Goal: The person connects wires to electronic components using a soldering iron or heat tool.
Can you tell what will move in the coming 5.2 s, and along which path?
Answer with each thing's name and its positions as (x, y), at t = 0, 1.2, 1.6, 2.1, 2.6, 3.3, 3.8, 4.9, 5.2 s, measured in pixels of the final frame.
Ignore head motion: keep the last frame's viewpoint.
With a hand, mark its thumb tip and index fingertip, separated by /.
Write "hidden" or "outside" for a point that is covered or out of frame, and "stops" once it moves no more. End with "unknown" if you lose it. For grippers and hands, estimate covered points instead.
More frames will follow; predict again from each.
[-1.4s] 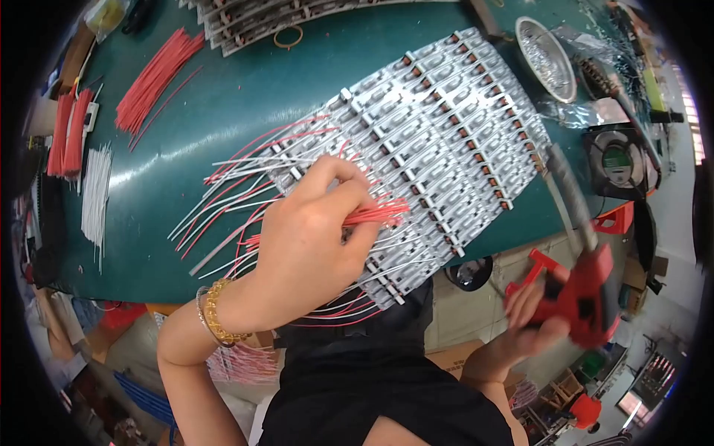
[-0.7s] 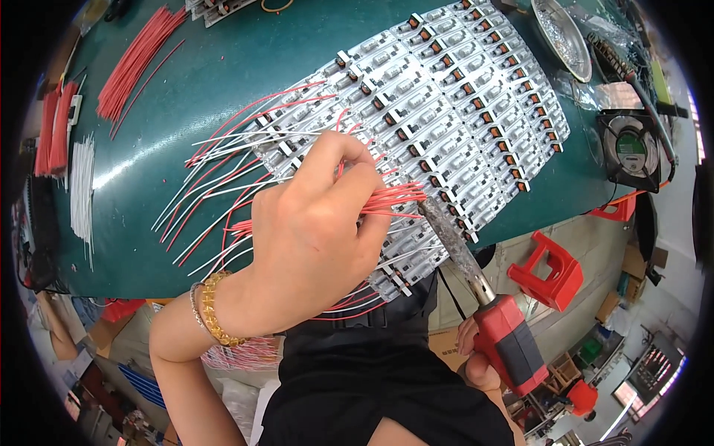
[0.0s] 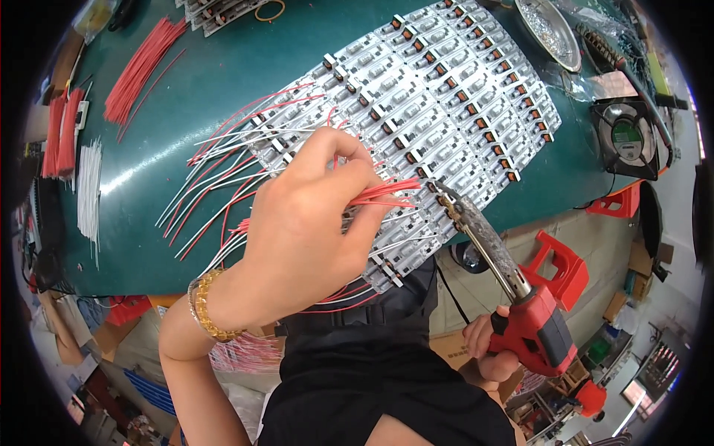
red soldering gun: (533, 323) (532, 322) (535, 323) (539, 334) (525, 334) (515, 332) (515, 332) (556, 307) (560, 271)
bunch of red wires: (374, 195) (377, 204) (348, 194) (362, 208) (337, 221) (355, 242) (356, 243) (261, 241) (316, 320)
left hand: (370, 204)/(365, 192) (375, 208)/(376, 191) (323, 195)/(337, 189) (366, 213)/(363, 203) (338, 227)/(332, 220) (346, 244)/(349, 233) (349, 245)/(349, 233) (284, 245)/(279, 237) (277, 289)/(274, 289)
right hand: (517, 367)/(496, 303) (504, 370)/(490, 293) (514, 365)/(495, 291) (511, 376)/(496, 301) (510, 379)/(491, 303) (471, 350)/(467, 353) (477, 361)/(474, 359) (516, 336)/(522, 273) (481, 283)/(520, 230)

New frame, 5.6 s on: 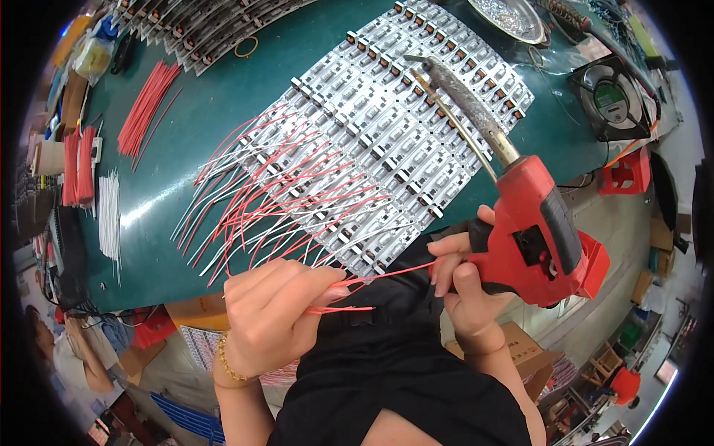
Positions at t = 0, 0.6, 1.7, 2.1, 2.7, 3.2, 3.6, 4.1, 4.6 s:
red soldering gun: (531, 225) (518, 248) (523, 324) (529, 319) (543, 330) (535, 333) (536, 339) (538, 337) (515, 342)
bunch of red wires: (332, 292) (404, 321) (386, 217) (386, 216) (398, 228) (389, 232) (392, 231) (406, 241) (403, 236)
left hand: (337, 285)/(332, 274) (380, 283)/(388, 263) (372, 224)/(369, 216) (371, 225)/(367, 217) (391, 233)/(382, 233) (386, 233)/(378, 234) (386, 233)/(380, 233) (393, 241)/(389, 235) (391, 242)/(388, 239)
right hand: (444, 263)/(474, 200) (427, 265)/(462, 216) (482, 344)/(484, 343) (502, 363)/(492, 297) (518, 371)/(504, 299) (479, 349)/(486, 352) (493, 360)/(489, 355) (518, 379)/(500, 307) (479, 375)/(486, 334)

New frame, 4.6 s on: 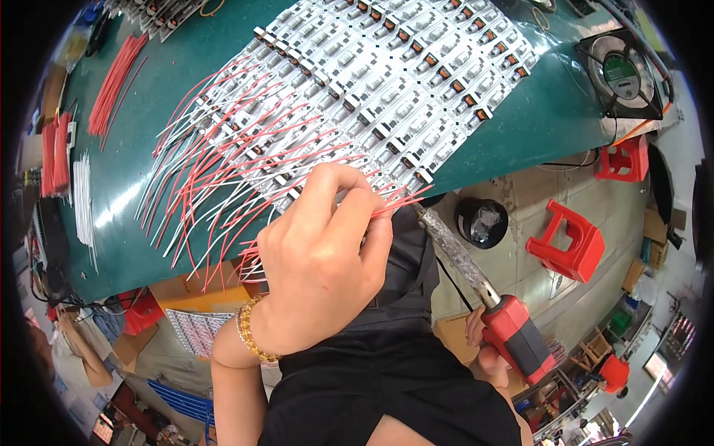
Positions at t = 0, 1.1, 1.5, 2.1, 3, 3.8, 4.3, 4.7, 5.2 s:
red soldering gun: (512, 331) (633, 163) (603, 124) (542, 136) (531, 159) (628, 119) (539, 166) (561, 178) (564, 162)
bunch of red wires: (387, 207) (153, 115) (275, 21) (293, 31) (294, 30) (285, 22) (313, 32) (315, 31) (301, 2)
left hand: (373, 214)/(368, 211) (152, 106)/(153, 101) (296, 19)/(280, 28) (302, 31)/(288, 32) (300, 28)/(286, 33) (301, 19)/(292, 22) (319, 37)/(303, 36) (317, 36)/(304, 31) (299, 9)/(290, 2)
right hand: (472, 367)/(480, 320) (606, 186)/(601, 157) (582, 167)/(538, 152) (547, 175)/(487, 187) (472, 215)/(476, 183) (621, 139)/(595, 110) (524, 224)/(489, 171) (518, 221)/(485, 185) (561, 222)/(504, 151)

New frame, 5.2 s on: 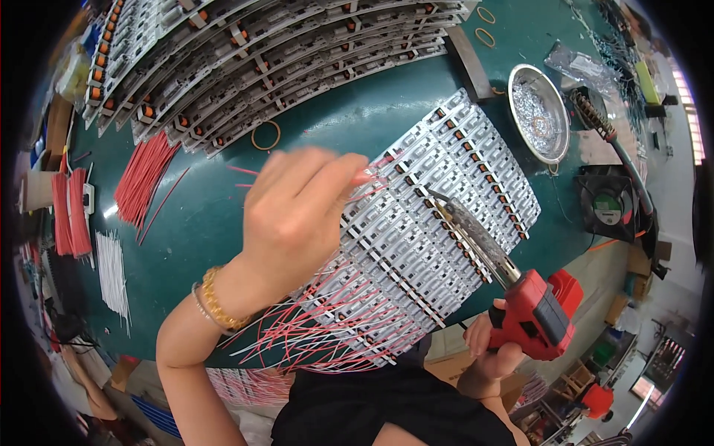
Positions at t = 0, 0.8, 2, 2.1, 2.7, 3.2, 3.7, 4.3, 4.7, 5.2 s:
red soldering gun: (531, 311) (509, 322) (527, 317) (532, 320) (508, 326) (511, 323) (497, 315) (518, 315) (517, 323) (502, 334)
bunch of red wires: (366, 176) (367, 210) (328, 180) (340, 159) (383, 229) (382, 227) (380, 224) (382, 218) hidden hidden
left hand: (362, 181)/(356, 175) (369, 215)/(363, 210) (339, 174)/(328, 175) (345, 183)/(338, 182) (385, 222)/(379, 222) (382, 220)/(378, 218) (381, 216)/(375, 215) (385, 224)/(377, 220) (402, 230)/(399, 230) (395, 227)/(400, 227)
right hand: (515, 357)/(494, 289) (476, 348)/(470, 331) (514, 361)/(485, 292) (518, 361)/(488, 294) (466, 363)/(466, 352) (489, 363)/(469, 330) (452, 340)/(459, 319) (504, 357)/(481, 299) (506, 364)/(481, 303) (466, 351)/(464, 349)

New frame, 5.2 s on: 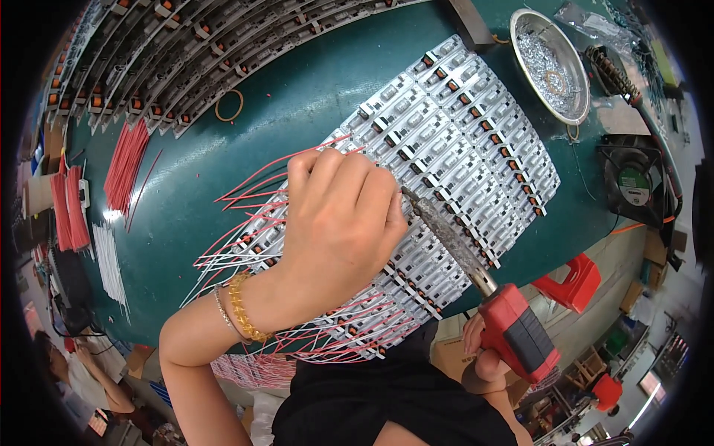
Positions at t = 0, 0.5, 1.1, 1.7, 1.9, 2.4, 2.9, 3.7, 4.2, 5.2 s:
red soldering gun: (513, 326) (522, 319) (518, 311) (554, 318) (554, 319) (544, 334) (527, 324) (524, 332) (521, 334) (537, 344)
bunch of red wires: hidden hidden hidden (140, 125) (134, 136) (377, 207) (385, 205) (388, 199) (397, 217) (402, 224)
left hand: (382, 199)/(384, 198) (384, 197)/(385, 199) (385, 189)/(382, 193) (145, 146)/(143, 130) (126, 149)/(129, 135) (382, 211)/(374, 205) (378, 209)/(370, 207) (387, 209)/(375, 208) (392, 221)/(383, 210) (393, 236)/(380, 229)
right hand: (471, 343)/(471, 339) (490, 361)/(473, 333) (490, 354)/(478, 297) (530, 346)/(523, 279) (525, 350)/(517, 286) (517, 371)/(507, 296) (508, 371)/(479, 349) (489, 382)/(492, 305) (504, 377)/(475, 356) (510, 383)/(500, 314)

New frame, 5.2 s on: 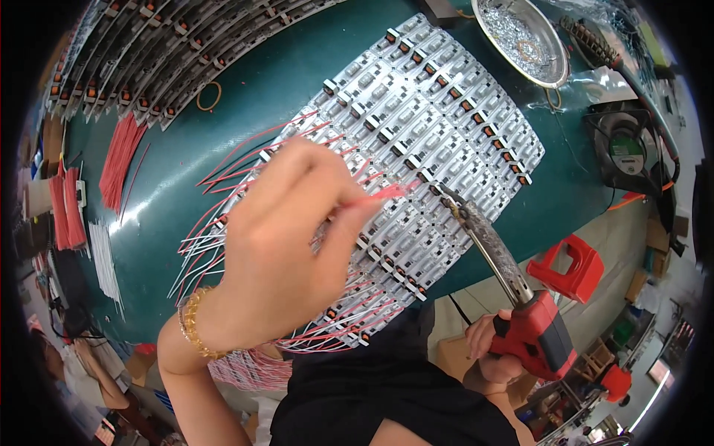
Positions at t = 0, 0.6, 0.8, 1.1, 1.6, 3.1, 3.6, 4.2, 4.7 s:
red soldering gun: (537, 330) (511, 336) (517, 338) (509, 325) (517, 324) (530, 336) (521, 338) (520, 336) (523, 342)
bunch of red wires: (374, 197) (371, 213) (371, 218) (369, 217) (369, 215) (397, 224) stops
right hand: (510, 373)/(496, 301) (472, 356)/(469, 349) (473, 352)/(468, 352) (470, 345)/(464, 340) (482, 363)/(471, 339) (502, 378)/(492, 323) (495, 368)/(475, 358) (492, 357)/(478, 358) (499, 374)/(476, 362)

